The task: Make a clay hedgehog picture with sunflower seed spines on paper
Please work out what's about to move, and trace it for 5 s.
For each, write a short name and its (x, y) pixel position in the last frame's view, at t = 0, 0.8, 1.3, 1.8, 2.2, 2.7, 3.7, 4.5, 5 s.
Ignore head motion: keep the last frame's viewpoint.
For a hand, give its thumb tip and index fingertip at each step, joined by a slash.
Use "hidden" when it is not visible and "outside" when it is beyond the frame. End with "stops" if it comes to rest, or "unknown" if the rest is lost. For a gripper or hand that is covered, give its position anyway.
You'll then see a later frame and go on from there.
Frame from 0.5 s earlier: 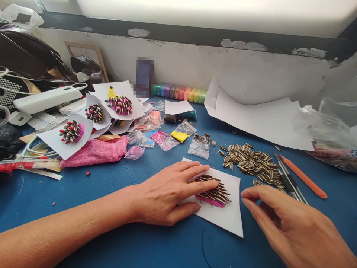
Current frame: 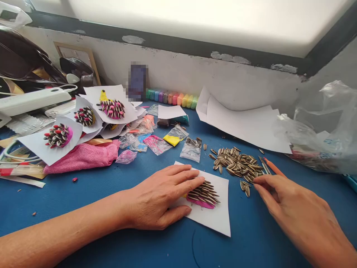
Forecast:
striped sunflower seed: hidden hidden (225, 207) (217, 205) (214, 204) (212, 203) (215, 204) (215, 204) hidden
right hand: (258, 184)/(254, 186) (249, 181)/(248, 186) (229, 211)/(228, 215) (223, 209)/(222, 213) (222, 207)/(218, 211) (223, 206)/(217, 212) (239, 196)/(233, 193) (243, 182)/(239, 181) (220, 216)/(208, 206)

